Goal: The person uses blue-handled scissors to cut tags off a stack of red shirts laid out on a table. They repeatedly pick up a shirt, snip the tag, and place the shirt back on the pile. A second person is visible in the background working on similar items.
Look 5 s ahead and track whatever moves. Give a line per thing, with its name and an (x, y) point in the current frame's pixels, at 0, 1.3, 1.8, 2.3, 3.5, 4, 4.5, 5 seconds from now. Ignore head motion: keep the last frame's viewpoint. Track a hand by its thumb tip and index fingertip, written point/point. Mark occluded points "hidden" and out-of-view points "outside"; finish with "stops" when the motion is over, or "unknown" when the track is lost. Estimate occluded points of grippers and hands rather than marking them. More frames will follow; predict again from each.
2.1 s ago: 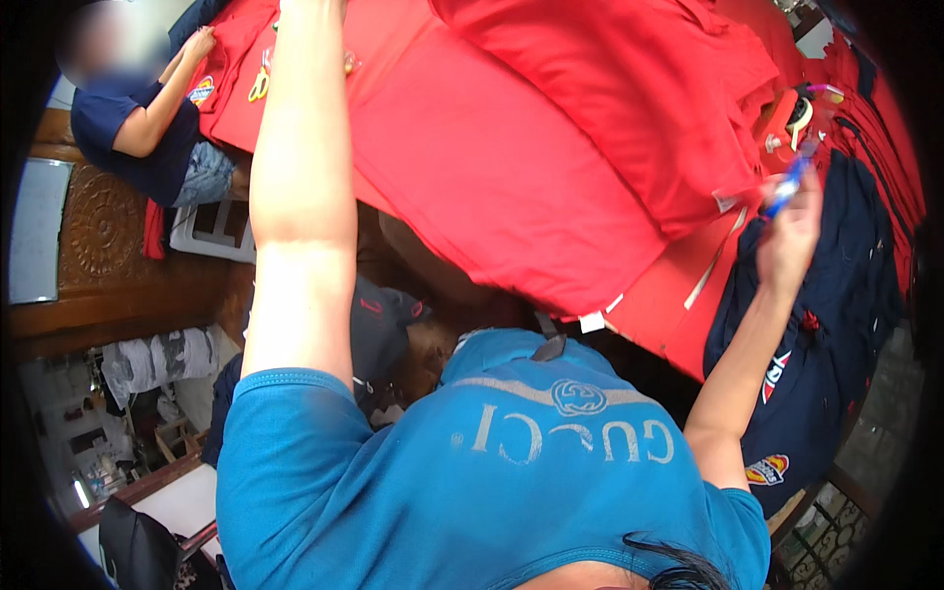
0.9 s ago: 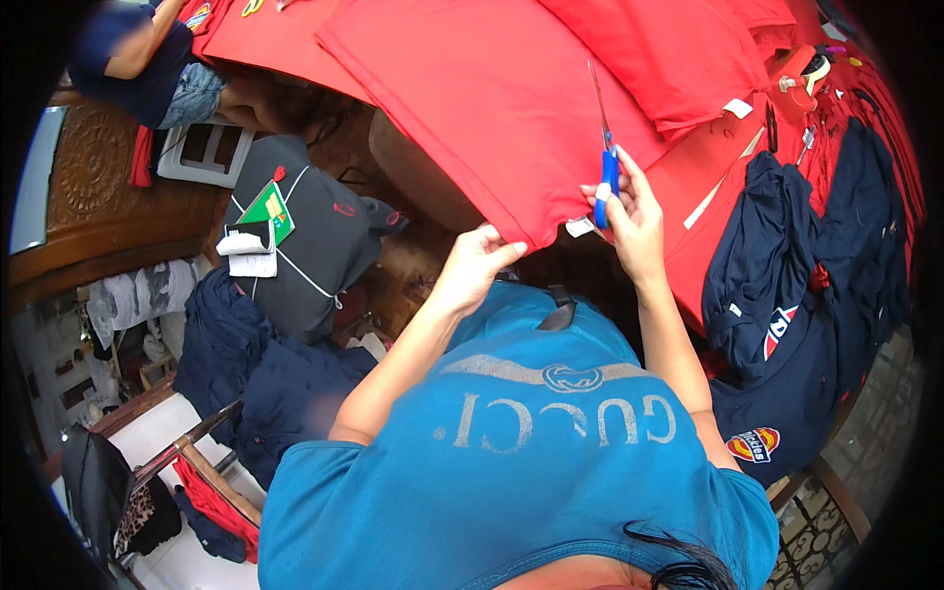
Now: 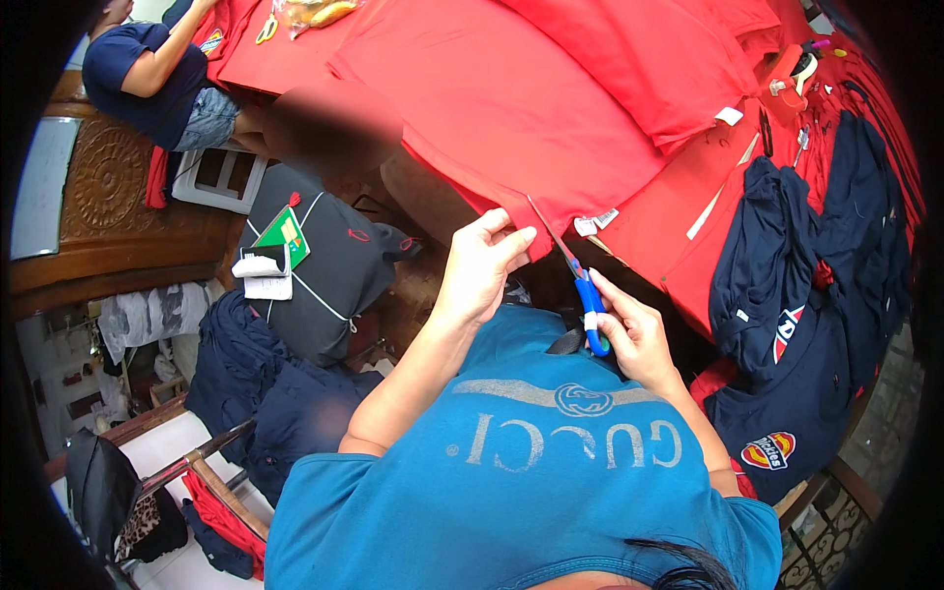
blue-handled scissors: (580, 274) (560, 240) (541, 65) (717, 199) (580, 250) (570, 240) (556, 217) (546, 207)
red shirt: (494, 111) (496, 116) (482, 93) (636, 50) stops
red shirt: hidden hidden hidden (487, 118) (490, 107) (484, 99) (474, 91) (472, 92)
left hand: (530, 232)/(536, 210) (531, 266)/(536, 237) (443, 216)/(447, 201) (499, 202)/(493, 200) (534, 211)/(539, 186) (528, 202)/(526, 176) (512, 183)/(508, 151) (493, 169)/(495, 145)
right hand: (593, 322)/(594, 271) (577, 290)/(571, 220) (560, 75)/(542, 32) (702, 213)/(721, 183) (592, 294)/(596, 242) (584, 283)/(585, 235) (574, 257)/(569, 214) (565, 247)/(564, 195)

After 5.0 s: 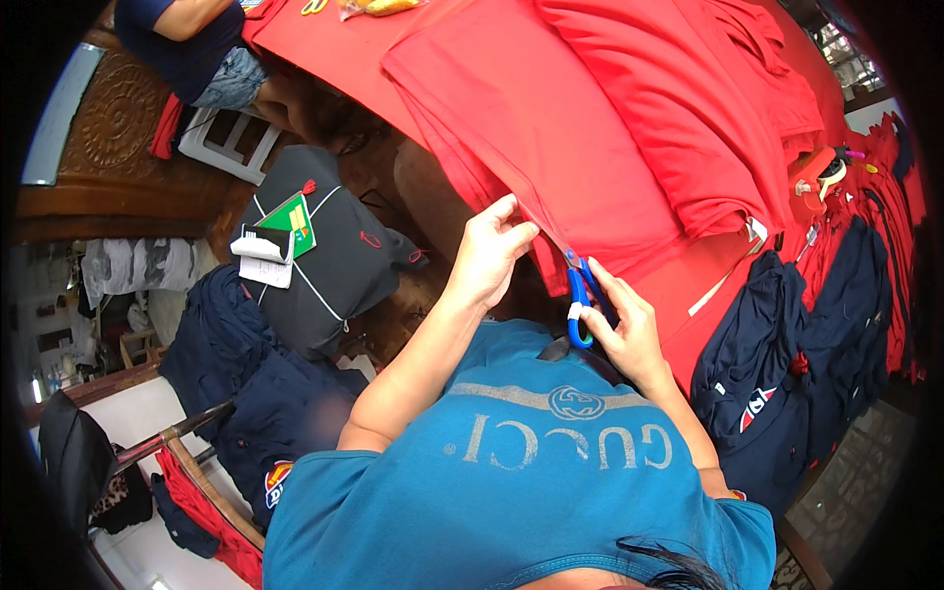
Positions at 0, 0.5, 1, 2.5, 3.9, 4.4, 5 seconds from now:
blue-handled scissors: (575, 268) (579, 265) (575, 255) (554, 221) (625, 169) (796, 225) (721, 98)
red shirt: (531, 140) (535, 140) (530, 132) (516, 113) (514, 130) (629, 101) (670, 129)
left hand: (535, 224)/(540, 198) (547, 228)/(548, 201) (541, 222)/(539, 194) (519, 193)/(518, 166) (378, 51)/(364, 55) outside (579, 218)/(574, 208)
right hand: (585, 310)/(593, 261) (590, 307)/(596, 262) (587, 295)/(589, 255) (571, 258)/(572, 218) (620, 216)/(626, 164) (756, 224)/(780, 203) (709, 127)/(738, 98)

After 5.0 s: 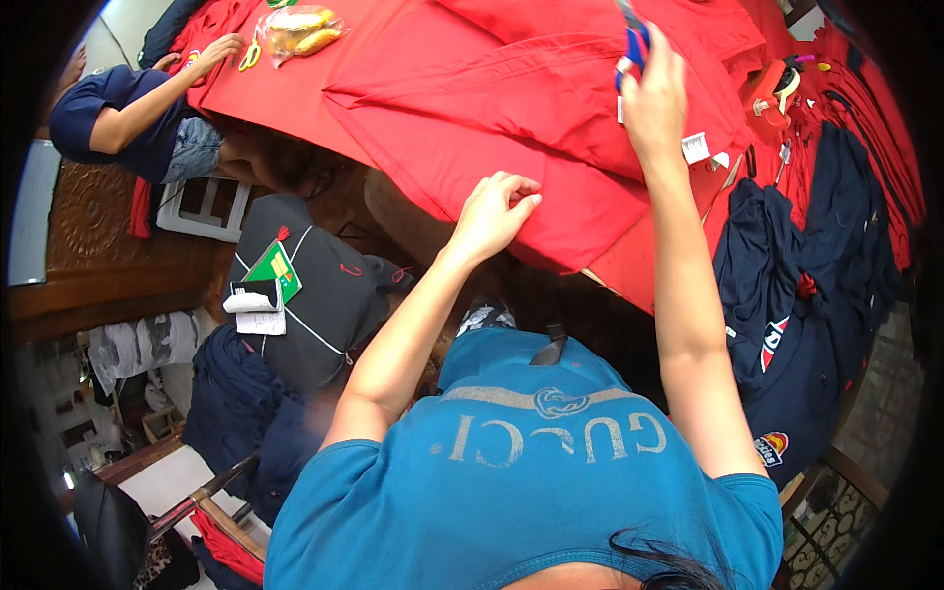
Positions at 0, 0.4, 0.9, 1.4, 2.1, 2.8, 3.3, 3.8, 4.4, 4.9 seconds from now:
blue-handled scissors: (634, 35) (561, 297) (611, 285) (605, 279) (582, 98) (611, 277) (586, 283) (572, 321) stops
red shirt: (590, 81) (623, 120) (623, 120) (623, 120) (623, 120) hidden hidden hidden hidden hidden
red shirt: (472, 162) (472, 162) (493, 173) (488, 164) (453, 145) (623, 110) stops
left hand: (533, 198)/(528, 189) (447, 256)/(500, 252) (534, 275)/(530, 271) (530, 257)/(537, 258) (481, 250)/(467, 235) (487, 272)/(482, 277) (501, 286)/(509, 280) (511, 286)/(515, 269) (517, 285)/(519, 270) (519, 291)/(519, 270)
right hand: (632, 68)/(651, 29) (583, 315)/(558, 275) (615, 320)/(615, 275) (604, 323)/(612, 272) (602, 103)/(586, 72) (608, 302)/(610, 265) (590, 317)/(586, 276) (587, 360)/(589, 308) (584, 359)/(586, 309) (585, 349)/(580, 306)

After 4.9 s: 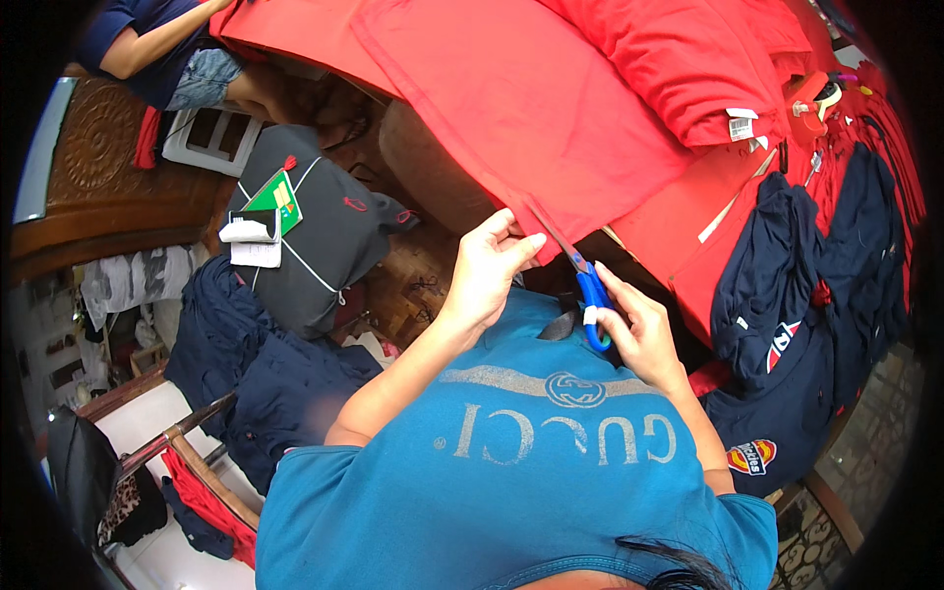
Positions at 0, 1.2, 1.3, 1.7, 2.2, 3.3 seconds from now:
blue-handled scissors: (586, 274) (850, 155) (805, 161) (640, 237) (617, 235) (558, 242)
red shirt: (516, 111) (675, 28) (659, 36) (675, 59) stops
red shirt: hidden (507, 80) (507, 80) (511, 101) (506, 112) (505, 91)
left hand: (539, 236)/(541, 214) (501, 184)/(489, 170) (511, 176)/(500, 166) (499, 184)/(498, 199) (546, 234)/(551, 234) (541, 223)/(544, 219)
right hand: (598, 312)/(600, 265) (826, 123)/(832, 122) (801, 159)/(809, 156) (629, 256)/(640, 221) (615, 264)/(618, 225) (591, 276)/(574, 221)

